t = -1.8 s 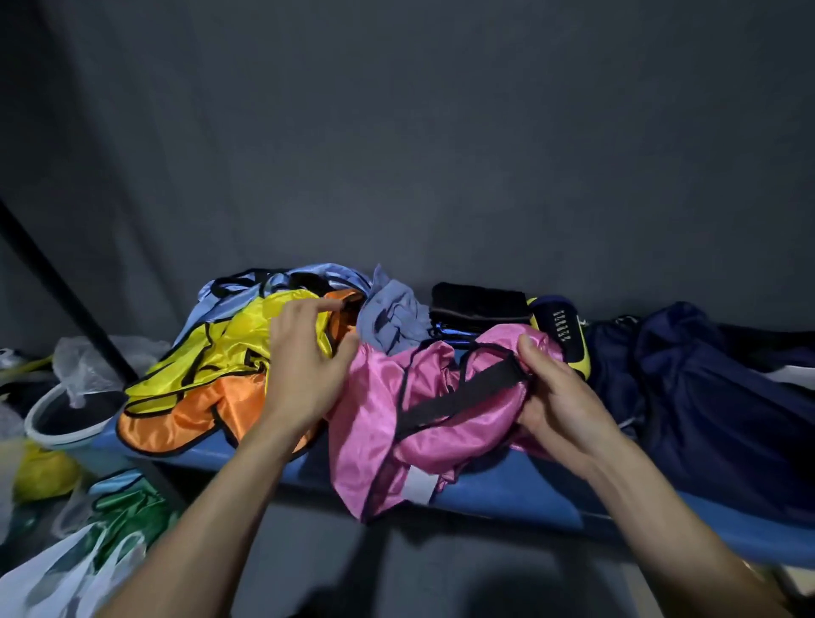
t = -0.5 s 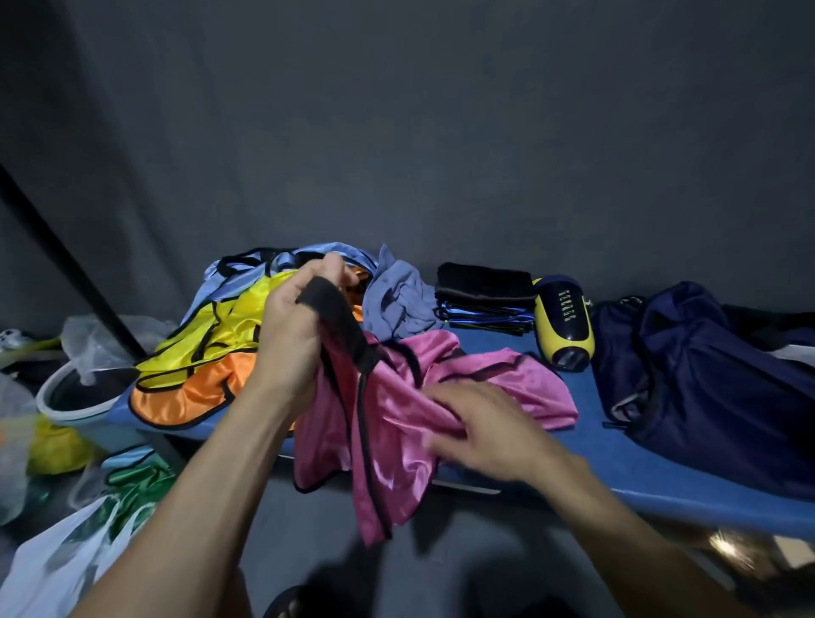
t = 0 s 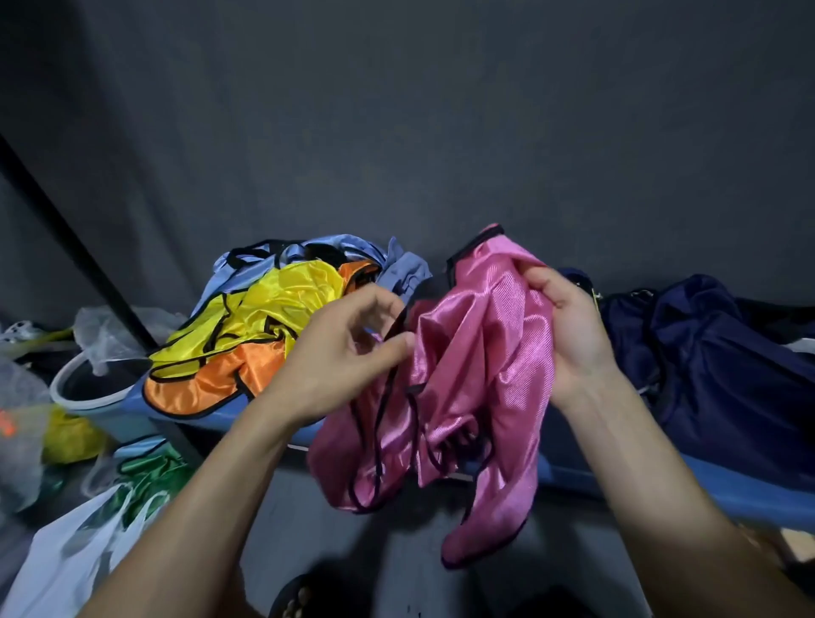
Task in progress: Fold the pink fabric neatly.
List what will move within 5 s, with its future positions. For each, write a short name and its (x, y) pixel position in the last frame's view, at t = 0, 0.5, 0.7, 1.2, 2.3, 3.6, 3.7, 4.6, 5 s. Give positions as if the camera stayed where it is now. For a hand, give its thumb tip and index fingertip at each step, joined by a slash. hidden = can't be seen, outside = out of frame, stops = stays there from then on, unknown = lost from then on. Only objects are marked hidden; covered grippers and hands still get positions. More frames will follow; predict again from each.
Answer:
pink satin vest with black trim: (458, 376) (487, 340) (499, 326) (432, 357) (369, 354) (471, 324) (470, 353) (544, 340) (573, 329)
left hand: (416, 346)/(408, 322) (411, 446)/(389, 400) (420, 416)/(386, 428) outside outside (338, 397)/(353, 385) (319, 375)/(334, 375) (433, 473)/(429, 467) (508, 520)/(508, 522)
right hand: (513, 272)/(502, 275) (546, 205)/(530, 207) (568, 149)/(542, 148) (540, 168)/(519, 176) (675, 325)/(776, 307) outside outside outside outside

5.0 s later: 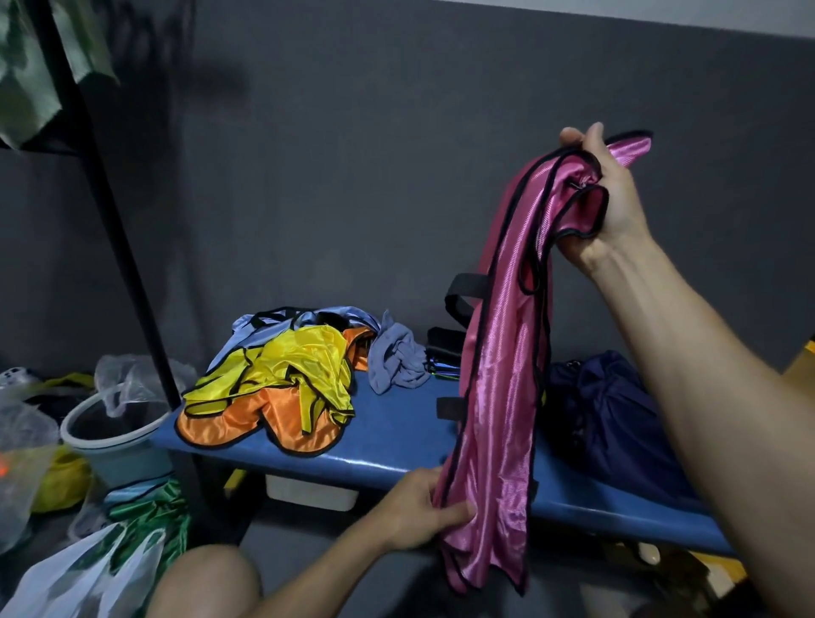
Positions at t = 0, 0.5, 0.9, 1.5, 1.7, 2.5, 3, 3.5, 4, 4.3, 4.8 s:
pink satin vest with black trim: (507, 370) (432, 397) (375, 427) (433, 424) (430, 436) (399, 401) (405, 404) (410, 391) (419, 407) (415, 411) (414, 416)
left hand: (473, 510)/(473, 508) (365, 351)/(376, 342) (405, 343)/(415, 341) (422, 351)/(415, 363) (419, 339)/(436, 354) (380, 271)/(396, 242) (435, 278)/(422, 292) (417, 260)/(405, 287) (406, 271)/(410, 254) (418, 284)/(428, 265) (391, 304)/(412, 303)
right hand: (589, 124)/(559, 144) (552, 261)/(548, 269) (402, 367)/(398, 324) (456, 325)/(448, 313) (436, 337)/(433, 324) (445, 313)/(435, 319) (437, 250)/(424, 283) (453, 269)/(449, 282) (439, 265)/(435, 273) (429, 276)/(430, 288) (441, 261)/(441, 270)

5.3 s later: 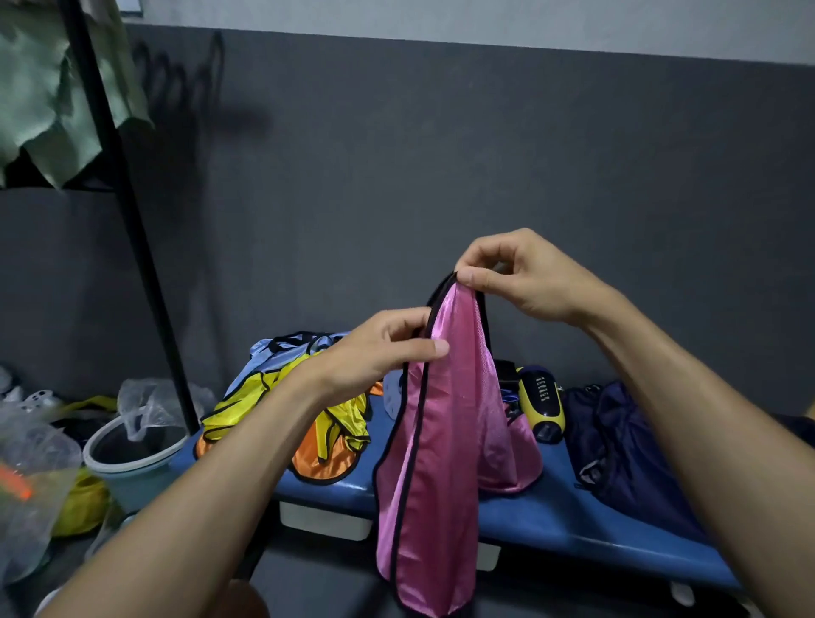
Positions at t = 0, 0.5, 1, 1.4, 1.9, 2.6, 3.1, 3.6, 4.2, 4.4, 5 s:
pink satin vest with black trim: (446, 446) (463, 403) (461, 362) (414, 324) (468, 399) (427, 408) (412, 400) (419, 413) (428, 415) (417, 424) (426, 412)
left hand: (446, 346)/(450, 348) (398, 423)/(374, 430) (330, 333)/(323, 348) (311, 123)/(306, 157) (316, 233)/(316, 229) (321, 223)/(324, 219) (329, 203)/(335, 196) (315, 215)/(321, 211) (312, 228)/(318, 218) (314, 229)/(319, 218) (314, 241)/(315, 231)
right hand: (459, 273)/(461, 284) (546, 220)/(537, 229) (588, 242)/(588, 249) (662, 214)/(658, 206) (642, 264)/(623, 242) (611, 332)/(590, 319) (564, 362)/(551, 354) (568, 337)/(569, 327) (590, 331)/(589, 334) (581, 339)/(590, 337) (593, 311)/(589, 307)

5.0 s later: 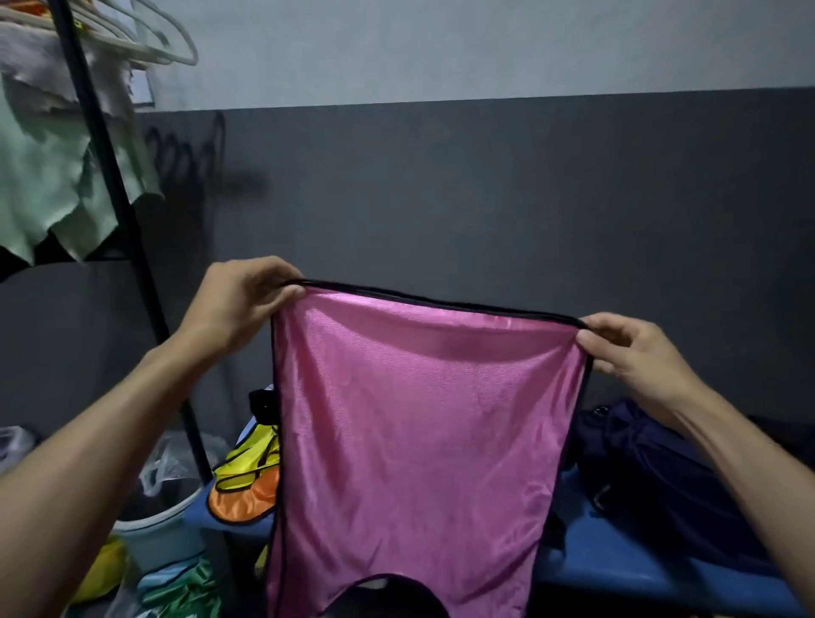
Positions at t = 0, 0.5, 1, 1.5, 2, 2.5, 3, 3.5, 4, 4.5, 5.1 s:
pink satin vest with black trim: (420, 446) (471, 453) (456, 466) (464, 457) (477, 467) (471, 478) (440, 518) (436, 537) (437, 541) (431, 550) (432, 543)
left hand: (305, 292)/(306, 283) (320, 307)/(316, 322) (343, 336)/(334, 336) (332, 319)/(328, 330) (327, 356)/(318, 352) (347, 354)/(332, 359) (445, 371)/(436, 380) (444, 367)/(438, 380) (440, 381)/(438, 384) (444, 405)/(459, 390) (439, 409)/(450, 404)
right hand: (571, 336)/(568, 331) (606, 305)/(592, 315) (607, 323)/(608, 326) (602, 314)/(594, 325) (604, 322)/(606, 338) (587, 350)/(590, 362) (453, 370)/(460, 383) (444, 375)/(448, 379) (445, 394)/(439, 385) (456, 392)/(446, 395) (461, 404)/(448, 390)

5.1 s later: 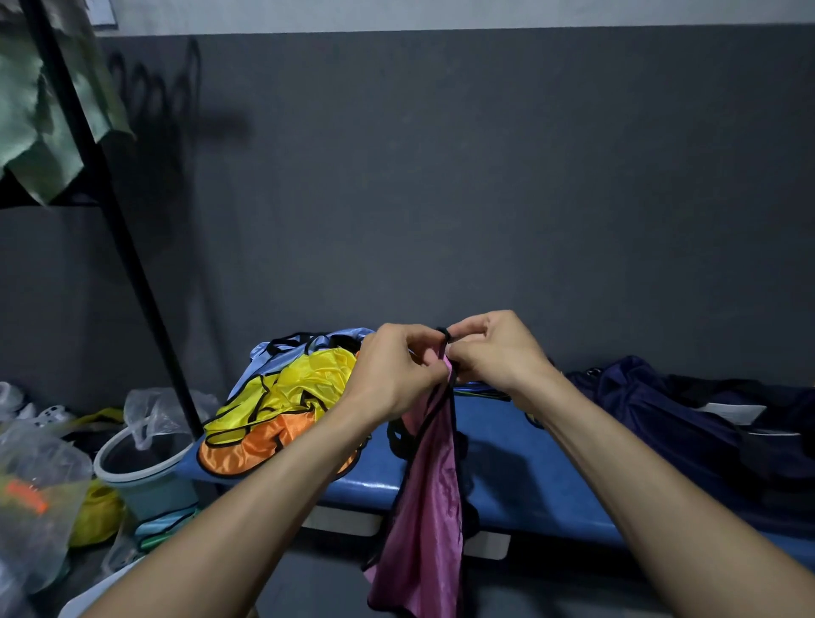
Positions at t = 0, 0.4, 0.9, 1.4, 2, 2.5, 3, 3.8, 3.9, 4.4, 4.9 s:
pink satin vest with black trim: (424, 497) (435, 510) (452, 481) (517, 474) (502, 467) (500, 465) (476, 474) (451, 450) (454, 444) (468, 436) (477, 448)
left hand: (434, 366)/(446, 361) (446, 381)/(452, 361) (392, 369)/(403, 342) (484, 408)/(472, 368) (491, 416)/(480, 419) (472, 416)/(442, 407) (402, 373)/(381, 357) (390, 321)/(356, 293) (390, 315)/(366, 297) (401, 286)/(382, 279) (479, 303)/(473, 324)
right hand: (457, 361)/(443, 347) (452, 350)/(440, 337) (484, 363)/(456, 322) (505, 334)/(478, 305) (529, 307)/(514, 284) (542, 326)/(531, 304) (531, 350)/(518, 327) (518, 314)/(504, 300) (522, 305)/(511, 289) (506, 272)/(498, 251) (487, 293)/(480, 269)

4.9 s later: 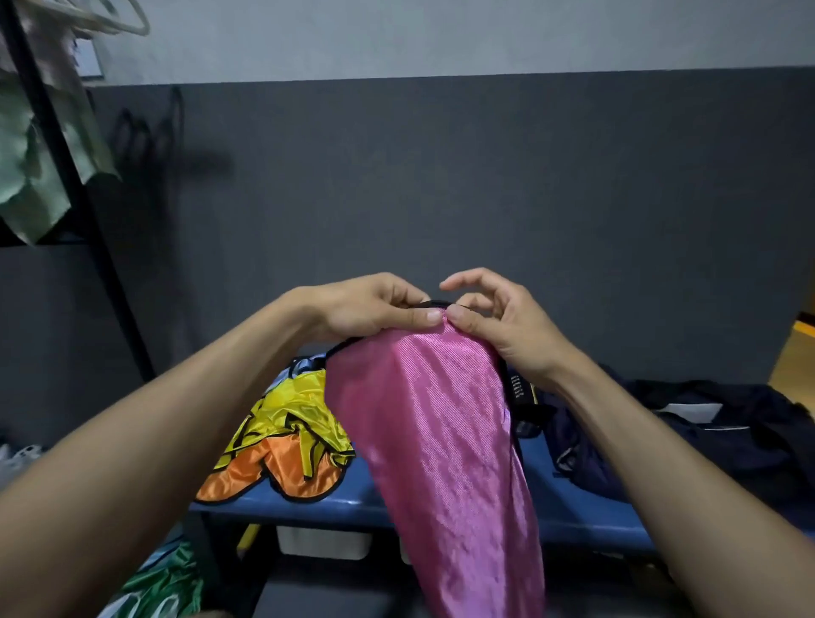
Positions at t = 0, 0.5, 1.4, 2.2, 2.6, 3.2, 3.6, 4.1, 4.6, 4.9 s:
pink satin vest with black trim: (446, 452) (366, 454) (354, 455) (382, 436) (425, 458) (381, 467) (381, 460) (392, 469) (370, 446) (370, 440)
left hand: (441, 321)/(439, 340) (421, 301)/(398, 296) (424, 300)/(422, 303) (390, 277)/(384, 284) (382, 292)/(378, 311) (281, 386)/(272, 394) (277, 399)/(268, 401) (394, 407)/(400, 402) (478, 427)/(487, 405) (485, 405)/(489, 411)
right hand: (448, 312)/(442, 291) (434, 447)/(430, 442) (408, 494)/(405, 492) (457, 468)/(465, 472) (495, 446)/(494, 469) (479, 442)/(479, 436) (484, 427)/(481, 413) (528, 435)/(548, 459) (519, 444)/(498, 404) (516, 444)/(487, 414)

